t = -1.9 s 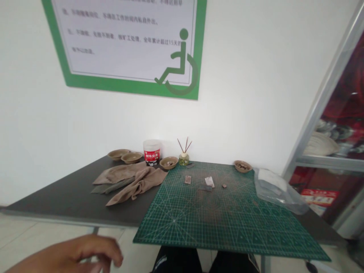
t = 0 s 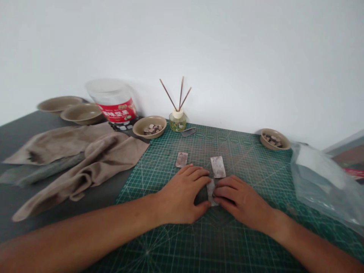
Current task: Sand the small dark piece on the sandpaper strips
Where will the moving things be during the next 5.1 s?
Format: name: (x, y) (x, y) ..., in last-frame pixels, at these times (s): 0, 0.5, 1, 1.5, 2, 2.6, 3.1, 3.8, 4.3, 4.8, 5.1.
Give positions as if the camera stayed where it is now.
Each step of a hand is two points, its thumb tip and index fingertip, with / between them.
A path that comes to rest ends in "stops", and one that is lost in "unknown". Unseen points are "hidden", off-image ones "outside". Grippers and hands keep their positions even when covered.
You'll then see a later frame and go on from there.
left hand: (209, 206)/(213, 184) (210, 207)/(212, 186) (211, 206)/(211, 183) (209, 206)/(214, 185) (207, 206)/(215, 174) (207, 205)/(215, 168) stops
right hand: (216, 201)/(214, 200) (217, 200)/(211, 201) (219, 204)/(213, 205) (217, 201)/(212, 201) (218, 202)/(213, 203) (219, 202)/(215, 203) (218, 202)/(213, 204) (219, 204)/(215, 207) (219, 199)/(214, 202) stops

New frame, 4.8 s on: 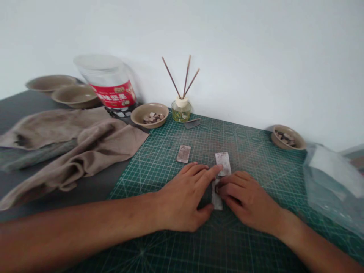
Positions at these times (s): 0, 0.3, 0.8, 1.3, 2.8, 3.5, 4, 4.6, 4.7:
small dark piece: (218, 189) (215, 188) (221, 196) (215, 193) (217, 185) (216, 185) (222, 192) (214, 188) (219, 190)

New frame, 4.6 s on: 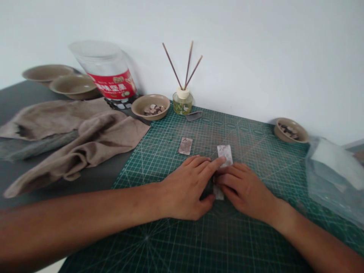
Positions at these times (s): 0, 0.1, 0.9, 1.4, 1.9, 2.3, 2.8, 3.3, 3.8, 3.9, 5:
small dark piece: (216, 180) (220, 181) (222, 190) (218, 182) (218, 179) (219, 179) (223, 191) (218, 192) (216, 182) (219, 178) (221, 176)
right hand: (223, 189)/(219, 191) (224, 190)/(220, 193) (226, 192)/(221, 196) (225, 187)/(219, 188) (224, 189)/(219, 190) (226, 189)/(220, 191) (226, 196)/(222, 199) (224, 195)/(220, 199) (224, 190)/(219, 191) (226, 188)/(221, 189) (227, 187)/(222, 189)

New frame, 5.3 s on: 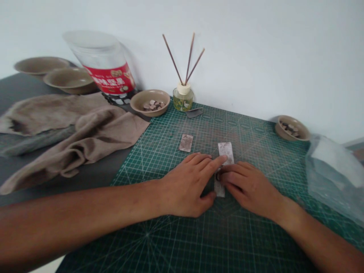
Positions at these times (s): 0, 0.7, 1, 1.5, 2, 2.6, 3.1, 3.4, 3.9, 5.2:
small dark piece: (219, 176) (216, 182) (218, 189) (219, 176) (223, 180) (219, 173) (221, 185) (224, 181) (218, 184) (220, 183)

